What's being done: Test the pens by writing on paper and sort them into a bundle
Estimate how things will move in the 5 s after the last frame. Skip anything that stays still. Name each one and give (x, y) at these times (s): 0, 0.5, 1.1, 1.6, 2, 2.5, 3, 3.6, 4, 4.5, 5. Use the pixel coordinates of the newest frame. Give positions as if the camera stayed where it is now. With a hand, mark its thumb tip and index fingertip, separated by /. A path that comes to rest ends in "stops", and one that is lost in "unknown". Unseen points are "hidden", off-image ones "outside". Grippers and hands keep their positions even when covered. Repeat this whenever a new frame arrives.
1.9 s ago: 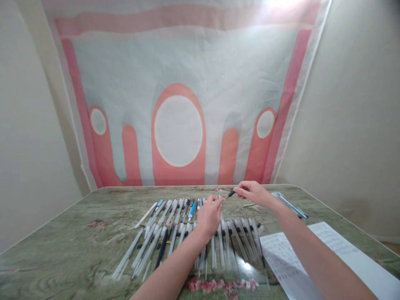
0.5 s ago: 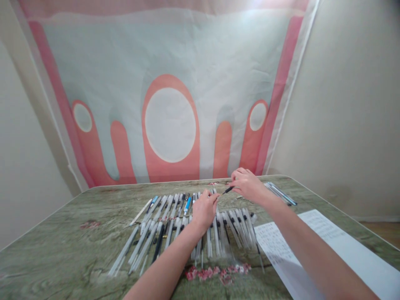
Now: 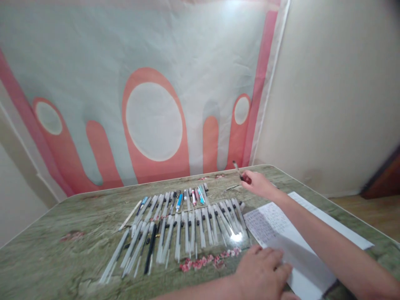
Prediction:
clear pen with black grip: (240, 173) (295, 205) (305, 214) (304, 214) (305, 214) (304, 214) (304, 214) (303, 213) (301, 208) (246, 178) (231, 186)
left hand: outside/(292, 266) outside/(283, 259) stops
right hand: (243, 183)/(243, 182) (277, 210)/(275, 209) (287, 218)/(290, 222) (287, 218)/(290, 222) (288, 219)/(290, 222) (287, 218)/(290, 222) (286, 218)/(289, 222) (287, 218)/(290, 222) (284, 211)/(287, 217) (235, 187)/(234, 185) (225, 189)/(222, 185)

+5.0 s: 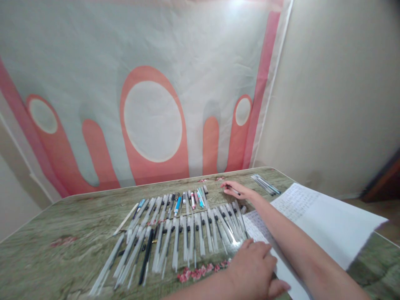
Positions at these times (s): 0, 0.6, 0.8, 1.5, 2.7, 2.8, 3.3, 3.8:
clear pen with black grip: (232, 189) (233, 188) (230, 190) (228, 178) (226, 178) (226, 178) (217, 186) (234, 181)
left hand: (291, 289)/(279, 261) (212, 192)/(216, 194) (210, 190)/(213, 192) (209, 190)/(208, 190) (215, 190)/(215, 191) (213, 188)/(213, 188) (200, 184)/(200, 185) (205, 188)/(202, 186)
right hand: (225, 192)/(222, 188) (218, 189)/(216, 186) (214, 192)/(212, 188) (218, 179)/(211, 184) (217, 179)/(207, 187) (218, 177)/(208, 184) (228, 186)/(227, 187) (244, 191)/(244, 191)

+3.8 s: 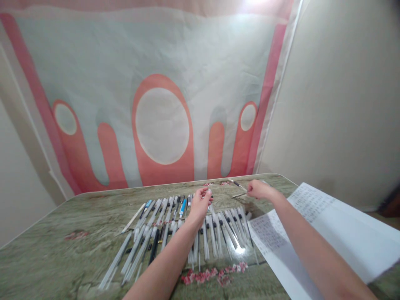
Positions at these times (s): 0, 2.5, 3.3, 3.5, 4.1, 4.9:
clear pen with black grip: (240, 186) (265, 193) (265, 193) (265, 193) hidden hidden
frosted white pen: hidden (212, 203) (212, 201) (213, 203) (213, 202) (212, 193)
left hand: (211, 191)/(208, 189) (210, 187)/(209, 185) (217, 192)/(216, 189) (218, 195)/(216, 189) (217, 195)/(215, 192) (206, 182)/(208, 183)
right hand: (250, 197)/(250, 197) (220, 202)/(215, 203) (224, 198)/(221, 199) (227, 199)/(224, 199) (226, 196)/(225, 197) (220, 200)/(217, 202)

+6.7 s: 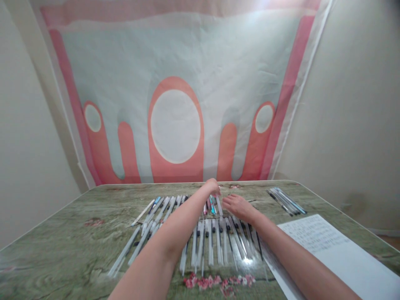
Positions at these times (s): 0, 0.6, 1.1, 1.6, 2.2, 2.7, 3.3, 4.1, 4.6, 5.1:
frosted white pen: (219, 204) (222, 208) (203, 185) (205, 188) (212, 185) (215, 185) (213, 186) (217, 190) stops
thin ink refill: hidden (241, 190) (233, 177) (224, 185) hidden hidden hidden hidden hidden hidden
left hand: (227, 194)/(224, 191) (229, 192)/(226, 188) (194, 182)/(192, 183) (194, 183)/(192, 186) (205, 180)/(207, 183) (207, 184)/(211, 185) (207, 185)/(210, 186) unknown
right hand: (226, 207)/(226, 208) (240, 191)/(238, 189) (248, 176)/(245, 175) (236, 183)/(234, 182) (229, 186)/(228, 183) (236, 180)/(230, 178) (236, 205)/(237, 203) (232, 188)/(229, 184) (232, 189)/(230, 187) (232, 185)/(235, 194)

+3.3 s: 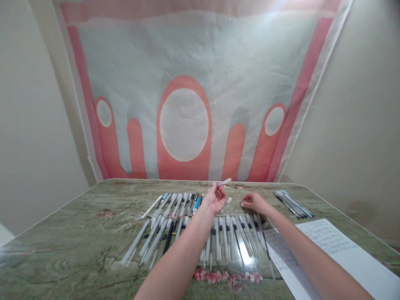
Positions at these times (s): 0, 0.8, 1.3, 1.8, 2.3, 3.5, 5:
frosted white pen: (221, 184) (226, 188) (225, 188) (226, 188) (227, 189) (227, 189) (250, 184)
right hand: (243, 204)/(243, 202) (241, 188)/(238, 184) (242, 188)/(238, 187) (241, 185)/(243, 193) (242, 187)/(243, 193) (243, 187)/(243, 194) (249, 182)/(241, 182)

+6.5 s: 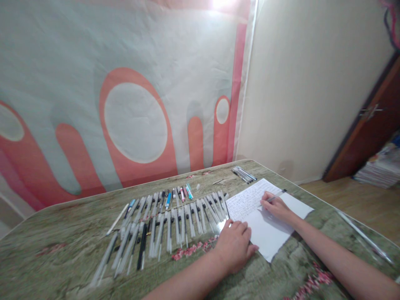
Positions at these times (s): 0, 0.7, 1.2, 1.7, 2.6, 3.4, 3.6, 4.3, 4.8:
frosted white pen: (274, 198) (274, 197) (233, 177) (227, 176) (218, 175) (208, 186) (207, 186) (207, 188) (204, 190)
left hand: (260, 251)/(254, 232) (260, 250)/(254, 233) (260, 250)/(252, 233) (232, 215)/(233, 211) (205, 181)/(206, 182) (190, 182)/(190, 181) stops
right hand: (262, 201)/(266, 205) (263, 200)/(266, 204) (226, 178)/(225, 179) unknown

